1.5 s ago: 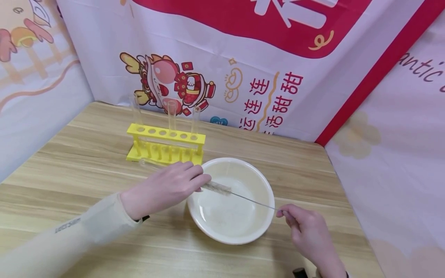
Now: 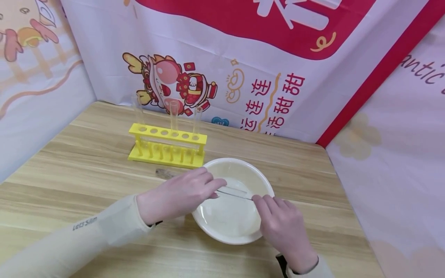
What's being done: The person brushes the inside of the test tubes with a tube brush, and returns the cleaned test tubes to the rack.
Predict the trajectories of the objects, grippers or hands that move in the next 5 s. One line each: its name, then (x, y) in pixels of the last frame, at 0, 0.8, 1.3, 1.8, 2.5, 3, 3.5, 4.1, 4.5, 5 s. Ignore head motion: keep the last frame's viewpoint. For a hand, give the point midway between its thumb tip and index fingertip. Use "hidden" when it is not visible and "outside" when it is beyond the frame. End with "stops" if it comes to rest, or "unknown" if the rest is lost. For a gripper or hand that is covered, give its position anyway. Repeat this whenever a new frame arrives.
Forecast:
wire tube brush: (206, 188) (201, 185) (204, 185) (210, 186) (223, 190) (228, 191) (233, 192) (235, 195) (237, 196) (239, 198)
clear glass test tube: (201, 184) (195, 180) (196, 180) (193, 179) (191, 177) (188, 176) (185, 176) stops
left hand: (216, 190) (207, 187) (206, 186) (203, 185) (202, 184) (200, 183) (196, 180) stops
right hand: (258, 199) (249, 194) (251, 196) (259, 200) (269, 206) (274, 207) (278, 210) (281, 213) (283, 214) (285, 214)

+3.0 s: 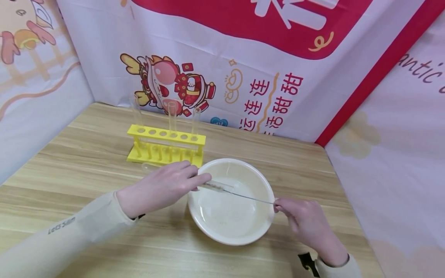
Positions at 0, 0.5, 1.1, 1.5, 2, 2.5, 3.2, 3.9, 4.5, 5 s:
wire tube brush: (227, 192) (232, 193) (234, 195) (236, 197) (238, 199) (239, 201) (225, 202) (205, 194) (203, 192) (207, 190)
clear glass test tube: (187, 178) (184, 178) (182, 179) (182, 179) (182, 181) (186, 183) (197, 191) stops
left hand: (199, 184) (195, 181) (194, 184) (194, 184) (195, 183) (198, 185) (210, 192) stops
right hand: (273, 208) (277, 211) (280, 213) (282, 214) (284, 215) (285, 217) (270, 219) (250, 214) (256, 200) (264, 191)

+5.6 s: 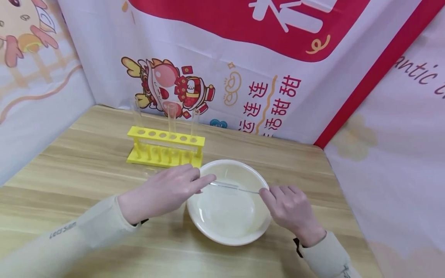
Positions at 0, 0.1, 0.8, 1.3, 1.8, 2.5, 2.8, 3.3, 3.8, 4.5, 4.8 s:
wire tube brush: (213, 185) (215, 184) (223, 187) (230, 188) (233, 189) (234, 192) (234, 193) (233, 194) (215, 192) (199, 188) (194, 190)
clear glass test tube: (191, 181) (190, 180) (180, 178) (175, 176) (177, 175) (176, 177) (177, 178) (177, 179) (190, 185) stops
left hand: (202, 184) (201, 183) (193, 181) (191, 179) (190, 180) (189, 181) (191, 183) (193, 183) (204, 188) (206, 188) (205, 191)
right hand: (264, 191) (264, 190) (273, 198) (278, 201) (283, 203) (286, 206) (290, 209) (289, 212) (270, 214) (252, 202) (248, 196)

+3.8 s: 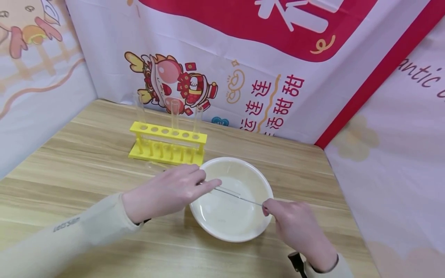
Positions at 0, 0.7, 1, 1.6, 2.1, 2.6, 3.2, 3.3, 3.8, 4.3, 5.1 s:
wire tube brush: (218, 189) (201, 184) (197, 186) (200, 190) (208, 187) (213, 187) (219, 187) (220, 187) (227, 186) (231, 186) (234, 189)
clear glass test tube: (193, 181) (196, 183) (194, 185) (195, 188) (189, 182) (185, 180) (182, 177) stops
left hand: (207, 184) (209, 185) (208, 188) (207, 193) (200, 186) (197, 184) (194, 180) stops
right hand: (272, 212) (254, 200) (251, 194) (255, 195) (259, 193) (262, 193) (265, 195) (267, 195) (272, 197) (274, 198) (275, 200)

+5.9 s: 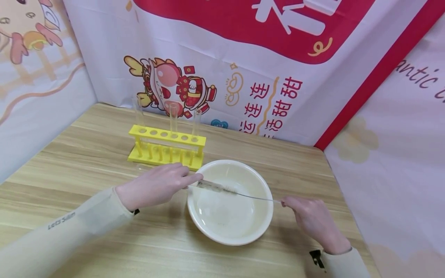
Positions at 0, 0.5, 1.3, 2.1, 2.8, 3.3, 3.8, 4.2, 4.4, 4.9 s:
wire tube brush: (240, 194) (253, 194) (265, 197) (268, 199) (265, 200) (263, 201) (261, 200) (259, 200) stops
clear glass test tube: (179, 178) (171, 174) (166, 165) (154, 126) (146, 103) (151, 108) (151, 123) (151, 126) stops
left hand: (190, 182) (181, 176) (181, 175) (164, 124) (149, 100) (153, 103) (153, 109) (151, 110) (151, 109) (147, 111)
right hand: (283, 204) (295, 202) (308, 209) (309, 216) (305, 219) (304, 219) (302, 219) (300, 218) stops

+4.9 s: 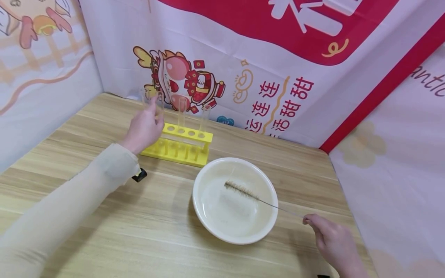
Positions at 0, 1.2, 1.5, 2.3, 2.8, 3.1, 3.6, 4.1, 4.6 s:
wire tube brush: (264, 202) (246, 202) (245, 201) (264, 191) (260, 196) (258, 200) (257, 201) (250, 198) (241, 191)
clear glass test tube: (181, 126) (180, 124) (180, 118) (181, 122) (174, 164) (176, 168) (177, 169) (186, 170) (190, 171)
left hand: (157, 105) (178, 114) (183, 116) (192, 119) (187, 171) (190, 175) (193, 175) (200, 177) (203, 176)
right hand: (303, 221) (279, 211) (278, 210) (300, 214) (300, 217) (300, 218) (297, 217) (289, 213) (282, 209)

